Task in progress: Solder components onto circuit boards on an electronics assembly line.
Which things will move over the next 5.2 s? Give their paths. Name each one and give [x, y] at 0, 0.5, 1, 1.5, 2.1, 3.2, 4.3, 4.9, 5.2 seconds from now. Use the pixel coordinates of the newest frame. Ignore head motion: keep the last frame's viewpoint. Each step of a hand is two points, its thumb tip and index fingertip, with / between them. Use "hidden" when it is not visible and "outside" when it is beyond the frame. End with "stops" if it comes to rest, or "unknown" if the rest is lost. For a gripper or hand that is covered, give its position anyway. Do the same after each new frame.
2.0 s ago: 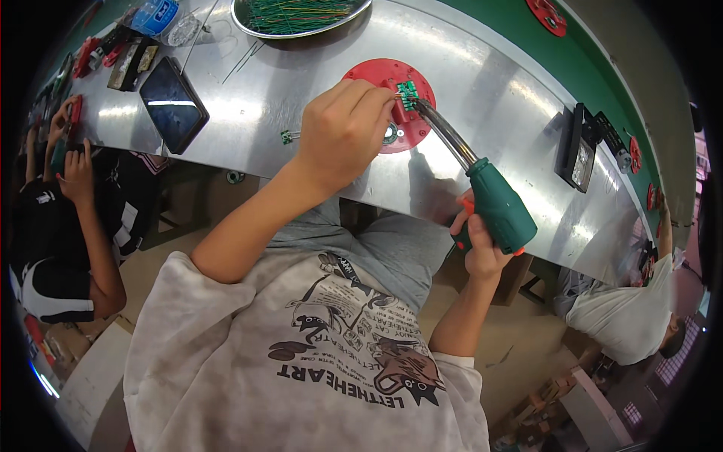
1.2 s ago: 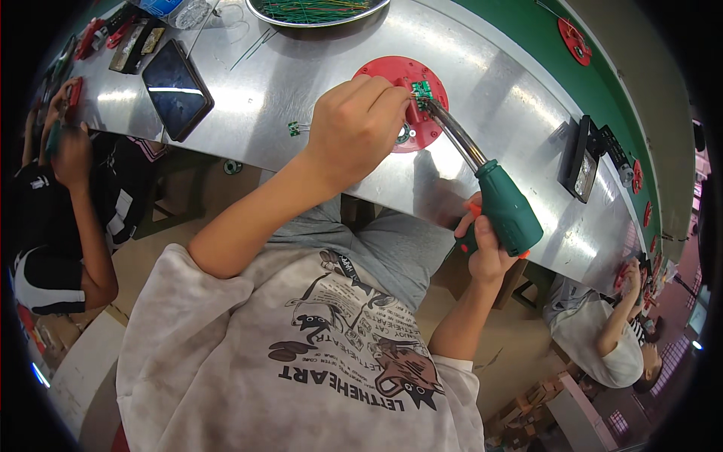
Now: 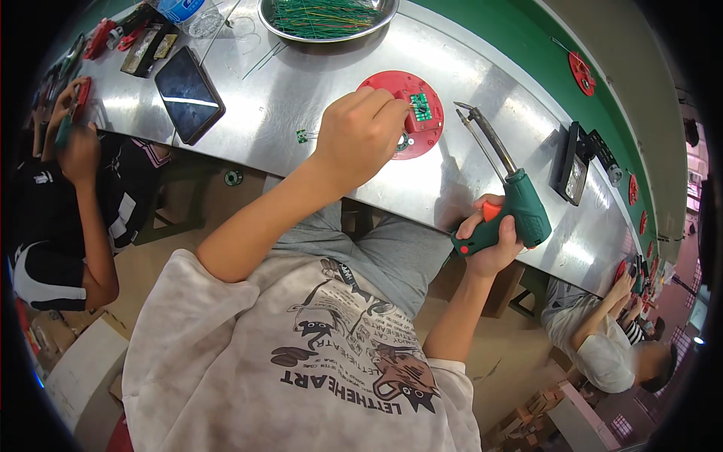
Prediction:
green soldering gun: [521, 203] [520, 206] [501, 214] [490, 202] [495, 196] [557, 226] [549, 223] [554, 232] [552, 240]
red disc with circuit board: [400, 114] [400, 114] [400, 114] [400, 114] [400, 114] [418, 114] [589, 82] stops
red disc with circuit board: hidden hidden hidden hidden hidden outside [501, 11] [478, 122] [476, 117]
left hand: [398, 116]/[402, 109] [385, 105]/[397, 99] [397, 112]/[400, 105] [395, 115]/[394, 113] [393, 115]/[388, 117] [414, 139]/[428, 94] outside [473, 115]/[472, 106] [462, 126]/[467, 113]
right hand: [511, 216]/[498, 190] [510, 219]/[499, 193] [482, 229]/[487, 194] [469, 220]/[472, 189] [476, 211]/[473, 188] [555, 228]/[540, 206] [542, 220]/[533, 208] [545, 234]/[528, 217] [545, 235]/[531, 219]

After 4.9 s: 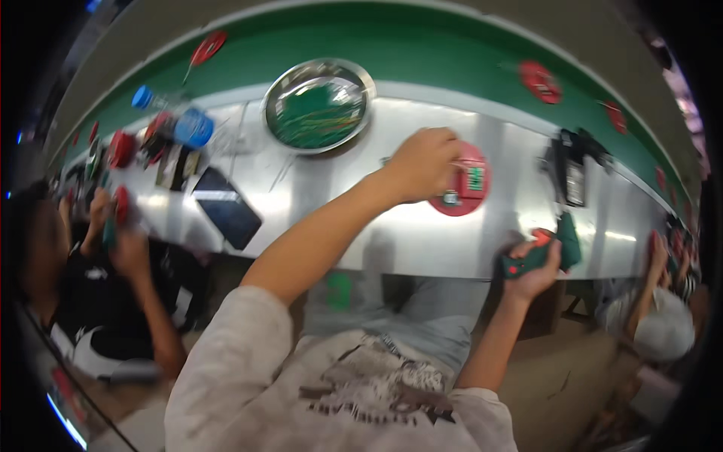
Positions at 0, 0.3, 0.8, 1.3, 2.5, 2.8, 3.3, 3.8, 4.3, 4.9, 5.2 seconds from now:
green soldering gun: [564, 240] [562, 249] [553, 232] [554, 234] [554, 238] [551, 243] [526, 264] [521, 258] [521, 257] [528, 259] [529, 259]
red disc with circuit board: [458, 180] [453, 173] [442, 182] stops
left hand: [457, 170]/[454, 162] [451, 184]/[452, 171] [448, 169]/[442, 153] [335, 115]/[333, 114] [334, 113]/[334, 108] [345, 107]/[348, 101] [444, 191]/[447, 184] [444, 189]/[446, 183] unknown
right hand: [556, 245]/[536, 236] [553, 248]/[539, 237] [550, 230]/[536, 223] [544, 239]/[532, 228] [543, 243]/[531, 231] [540, 250]/[529, 233] [507, 275]/[508, 251] [501, 272]/[504, 248] [502, 272]/[502, 249] [510, 270]/[510, 244] [509, 271]/[509, 244]

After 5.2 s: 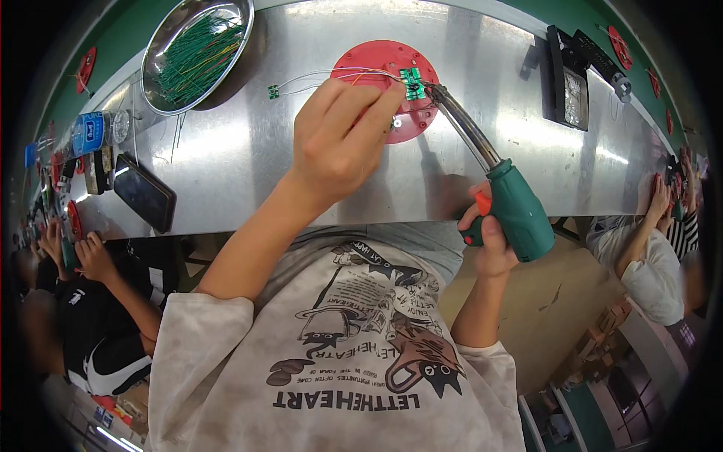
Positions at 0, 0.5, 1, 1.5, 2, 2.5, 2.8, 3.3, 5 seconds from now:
green soldering gun: [515, 205] [502, 206] [503, 201] [549, 197] [554, 179] [556, 182] [559, 186] [560, 180] [570, 188]
red disc with circuit board: [385, 92] [385, 92] [385, 92] [385, 92] [385, 92] [434, 110] outside outside outside
red disc with circuit board: outside outside outside outside outside outside outside outside [369, 121]
left hand: [378, 114]/[397, 89] [384, 105]/[390, 101] [387, 106]/[392, 100] [390, 102]/[396, 97] [378, 108]/[377, 106] [391, 133]/[413, 90] outside outside [226, 16]/[231, 8]
right hand: [486, 219]/[488, 178] [471, 219]/[477, 189] [477, 217]/[480, 188] [526, 203]/[521, 174] [540, 185]/[529, 162] [543, 180]/[533, 163] [547, 181]/[540, 165] [548, 178]/[538, 166] [560, 186]/[549, 168]

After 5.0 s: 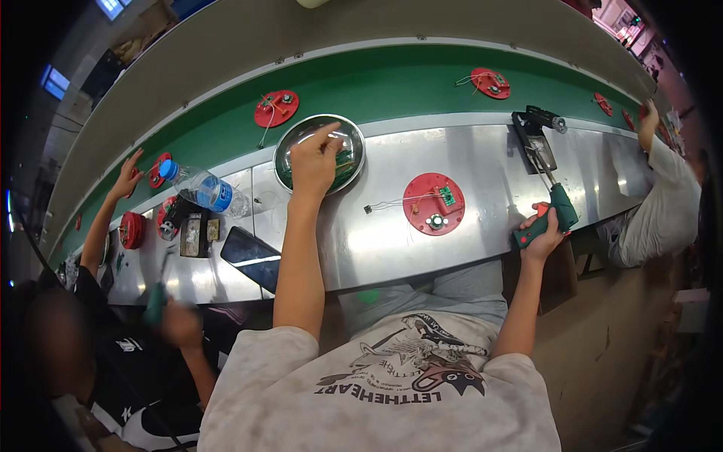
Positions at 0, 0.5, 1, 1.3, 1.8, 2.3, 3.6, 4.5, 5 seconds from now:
green soldering gun: [560, 207] [565, 209] [563, 211] [559, 213] [520, 244] [521, 241] [532, 237] [531, 239] [525, 238]
left hand: [339, 139]/[339, 134] [324, 146]/[322, 140] [345, 148]/[342, 145] [355, 143]/[353, 137] [435, 206]/[434, 203] [437, 204]/[437, 200] [440, 199]/[440, 196] [439, 206]/[439, 204] [440, 207]/[438, 211]
right hand: [554, 209]/[544, 203] [558, 212]/[547, 204] [556, 217]/[546, 206] [549, 220]/[539, 206] [507, 259]/[501, 238] [507, 259]/[501, 238] [522, 251]/[512, 237] [519, 255]/[511, 236] [515, 255]/[507, 235]

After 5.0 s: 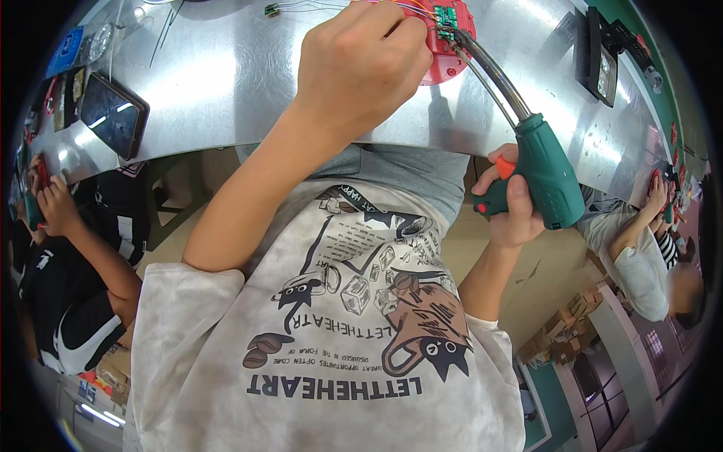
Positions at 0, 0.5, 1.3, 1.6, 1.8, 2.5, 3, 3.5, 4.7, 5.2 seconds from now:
green soldering gun: [544, 166] [577, 181] [634, 305] [622, 192] [632, 219] [589, 169] [580, 158] [585, 160] [595, 175] [593, 142]
red disc with circuit board: outside outside outside outside outside outside outside outside [415, 7] [415, 7]
left hand: [420, 33]/[413, 38] [420, 33]/[422, 30] [410, 38]/[413, 30] [406, 36]/[408, 27] [400, 31]/[405, 15] unknown
right hand: [517, 180]/[517, 139] [552, 191]/[548, 149] [626, 283]/[638, 259] [611, 188]/[611, 182] [621, 199]/[619, 192] [583, 157]/[580, 147] [574, 144]/[568, 133] [582, 150]/[570, 134] [589, 157]/[580, 150] [582, 124]/[557, 109]

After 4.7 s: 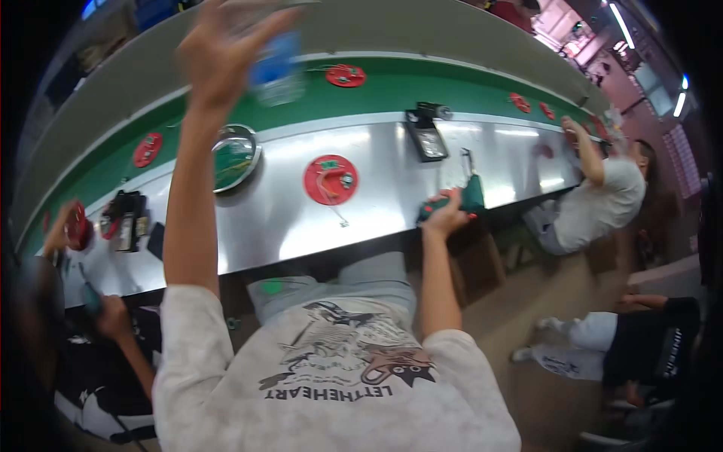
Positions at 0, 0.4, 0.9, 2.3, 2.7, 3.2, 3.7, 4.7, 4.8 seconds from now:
green soldering gun: [470, 194] [463, 181] [457, 169] [469, 203] [478, 204] [482, 195] [483, 200] [482, 194] [466, 196]
red disc with circuit board: [331, 180] [331, 180] [331, 180] [331, 180] [331, 180] [325, 190] [301, 189] stops
red disc with circuit board: [148, 149] [148, 149] [148, 149] [268, 102] [395, 138] [387, 142] stops
plastic water bottle with blue label: [272, 54] [640, 272] [657, 322] hidden hidden hidden hidden hidden hidden
left hand: [286, 20]/outside [613, 282]/[628, 235] [630, 318]/[637, 274] [277, 93]/[267, 92] [386, 140]/[387, 122] [318, 183]/[328, 168] [246, 158]/[245, 159] [263, 152]/[262, 150] [282, 172]/[281, 168]
right hand: [456, 189]/[452, 192] [442, 178]/[427, 185] [429, 174]/[431, 171] [454, 195]/[453, 197] [461, 194]/[457, 195] [469, 192]/[461, 192] [471, 195]/[467, 192] [469, 197]/[463, 190] [452, 203]/[443, 194]

